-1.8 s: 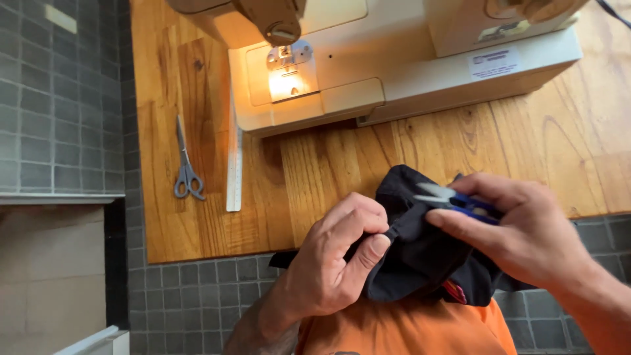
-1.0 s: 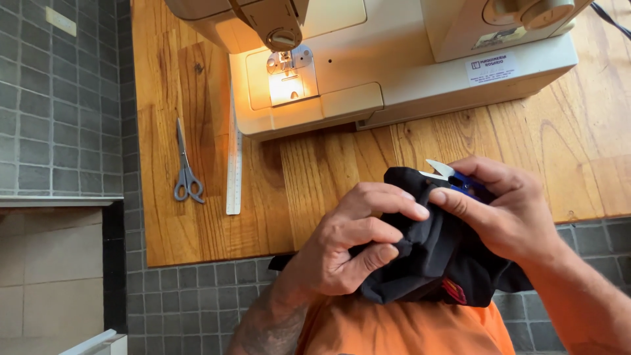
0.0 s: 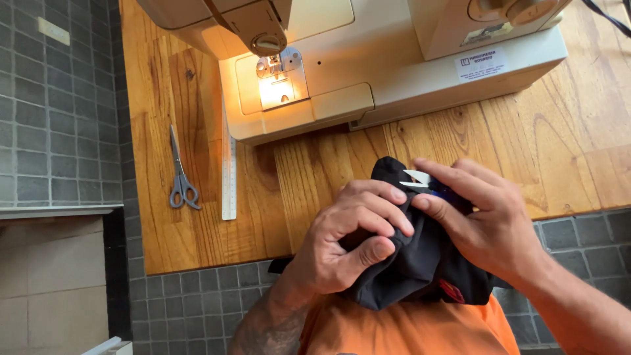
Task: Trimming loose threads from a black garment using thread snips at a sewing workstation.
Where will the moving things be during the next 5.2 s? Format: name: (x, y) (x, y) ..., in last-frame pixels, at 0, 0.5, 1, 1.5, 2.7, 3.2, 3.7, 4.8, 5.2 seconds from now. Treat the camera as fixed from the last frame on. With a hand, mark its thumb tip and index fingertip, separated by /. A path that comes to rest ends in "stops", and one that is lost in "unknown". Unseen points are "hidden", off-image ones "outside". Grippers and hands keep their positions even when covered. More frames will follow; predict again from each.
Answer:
black garment: (422, 251) (415, 254) (415, 229) (409, 253) (410, 257) (413, 260) (412, 260) (413, 264) (419, 267)
blue thread snips: (436, 187) (442, 232) (421, 247) (420, 245) (412, 244) (415, 247) hidden hidden (440, 223)
left hand: (388, 246)/(394, 245) (385, 239)/(383, 241) (380, 243)/(379, 240) (382, 245)/(385, 241) (394, 246)/(393, 243) (394, 250)/(396, 246) (398, 250)/(396, 246) (403, 253)/(400, 249) (397, 255)/(393, 248)
right hand: (419, 202)/(418, 161) (458, 242)/(438, 213) (424, 268)/(423, 228) (427, 261)/(430, 230) (440, 266)/(422, 232) (448, 274)/(428, 238) (456, 275)/(426, 240) (445, 272)/(423, 239) (427, 232)/(420, 210)

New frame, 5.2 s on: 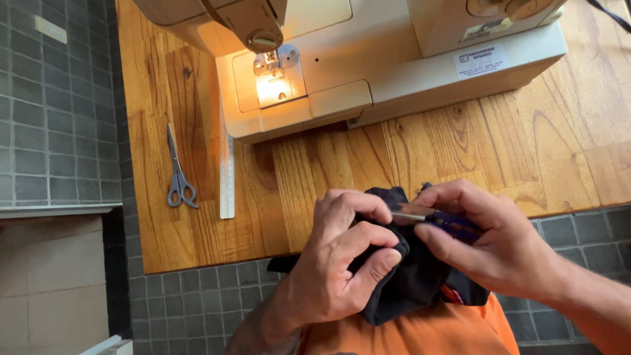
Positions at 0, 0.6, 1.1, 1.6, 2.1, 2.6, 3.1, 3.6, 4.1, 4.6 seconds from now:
black garment: (418, 264) (428, 241) (427, 244) (417, 238) (415, 237) (413, 234) stops
blue thread snips: (439, 220) (490, 163) (470, 185) (434, 253) (421, 250) (425, 253) (418, 247) stops
left hand: (395, 253)/(392, 246) (388, 247)/(390, 247) (390, 245)/(392, 242) (388, 250)/(393, 241) (383, 246)/(388, 241) (383, 244)/(384, 237) (384, 244)/(387, 240) (385, 246)/(388, 240) stops
right hand: (426, 229)/(420, 207) (480, 179)/(497, 163) (447, 181)/(450, 168) (440, 266)/(446, 239) (453, 263)/(429, 240) (428, 260)/(439, 239) (426, 259)/(430, 235) stops

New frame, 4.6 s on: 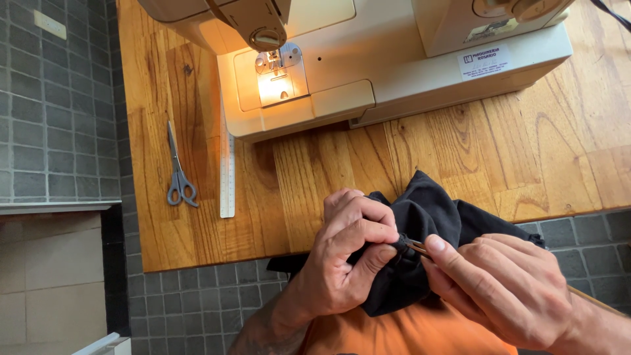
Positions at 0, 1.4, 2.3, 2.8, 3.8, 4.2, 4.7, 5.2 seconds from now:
black garment: (416, 233) (415, 235) (422, 264) (410, 257) (403, 240) (404, 244) (399, 240) (386, 230)
blue thread snips: (419, 248) hidden (439, 213) (449, 204) (426, 197) (423, 197) (433, 208) (420, 239)
left hand: (390, 249)/(394, 245) (395, 241)/(396, 237) (402, 239)/(401, 236) (386, 225)/(387, 217) (370, 211)/(364, 202) (385, 205)/(365, 214) (353, 210)/(364, 199) (329, 217)/(343, 228)
right hand: (429, 257)/(434, 239) (449, 266)/(425, 239) (422, 229)/(411, 224) (419, 219)/(433, 218) (409, 202)/(403, 168) (403, 206)/(412, 198) (405, 217)/(426, 213) (403, 232)/(422, 226)

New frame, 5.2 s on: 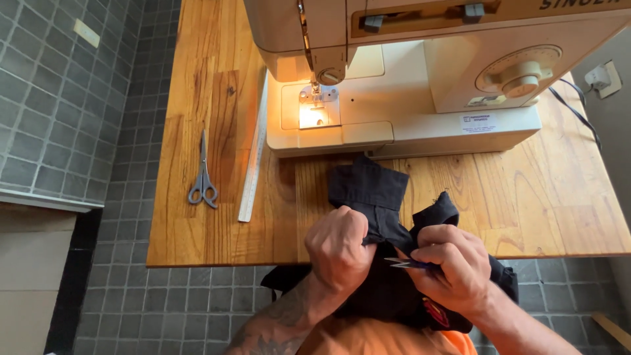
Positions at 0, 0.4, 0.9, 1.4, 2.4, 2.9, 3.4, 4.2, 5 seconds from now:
black garment: (390, 251) (403, 263) (403, 260) (405, 266) (423, 280) (414, 271) stops
blue thread snips: (418, 264) (433, 220) (435, 251) (435, 239) (441, 206) (461, 231) (431, 255) (420, 254) (413, 256)
left hand: (341, 232)/(354, 243) (408, 251)/(383, 227) (392, 228)/(387, 224) (398, 232)/(391, 231) (401, 282)/(392, 279) (384, 265)/(378, 265) (387, 268)/(375, 272) (385, 268)/(374, 270) (391, 274)/(376, 274)
right hand: (403, 257)/(420, 252) (412, 231)/(418, 224) (436, 241)/(430, 235) (421, 246)/(412, 230) (423, 214)/(419, 218) (448, 244)/(445, 209) (452, 266)/(440, 241) (445, 271)/(433, 245) (446, 272)/(429, 250)

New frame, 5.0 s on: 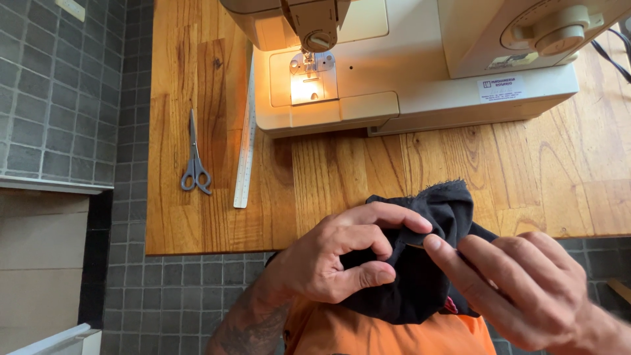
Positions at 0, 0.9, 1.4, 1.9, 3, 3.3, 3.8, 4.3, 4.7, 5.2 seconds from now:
black garment: (416, 264) (421, 269) (420, 270) (418, 269) (421, 271) (423, 270) (425, 273) (423, 275) (420, 273) (418, 271)
blue thread snips: (419, 247) (423, 253) (438, 253) (420, 253) (429, 256) (429, 254) (429, 252) (427, 258) (440, 255) (433, 258)
left hand: (392, 272)/(378, 268) (400, 283)/(383, 276) (399, 285)/(386, 278) (399, 282)/(385, 279) (398, 285)/(386, 284) (400, 286)/(388, 283) (397, 288)/(385, 285) (393, 288)/(381, 282) stops
right hand: (456, 264)/(437, 240) (470, 272)/(439, 236) (469, 276)/(432, 238) (471, 272)/(437, 239) (474, 279)/(449, 249) (475, 277)/(448, 246) (484, 273)/(450, 243) (476, 280)/(444, 248) (466, 272)/(445, 245) (443, 271)/(446, 245)

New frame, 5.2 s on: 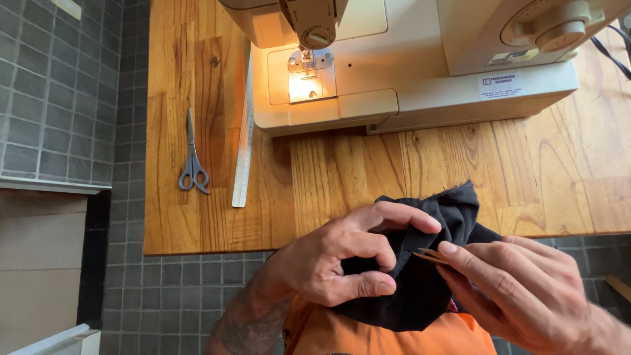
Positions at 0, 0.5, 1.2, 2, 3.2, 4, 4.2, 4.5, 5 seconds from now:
black garment: (418, 270) (419, 270) (422, 272) (422, 275) (418, 277) (418, 280) stops
right hand: (443, 270)/(446, 244) (443, 273)/(441, 248) (464, 289)/(444, 252) (460, 290)/(446, 256) (459, 286)/(446, 255) (460, 290)/(448, 257) (458, 289)/(447, 258) (460, 288)/(447, 257) (463, 299)/(448, 262)

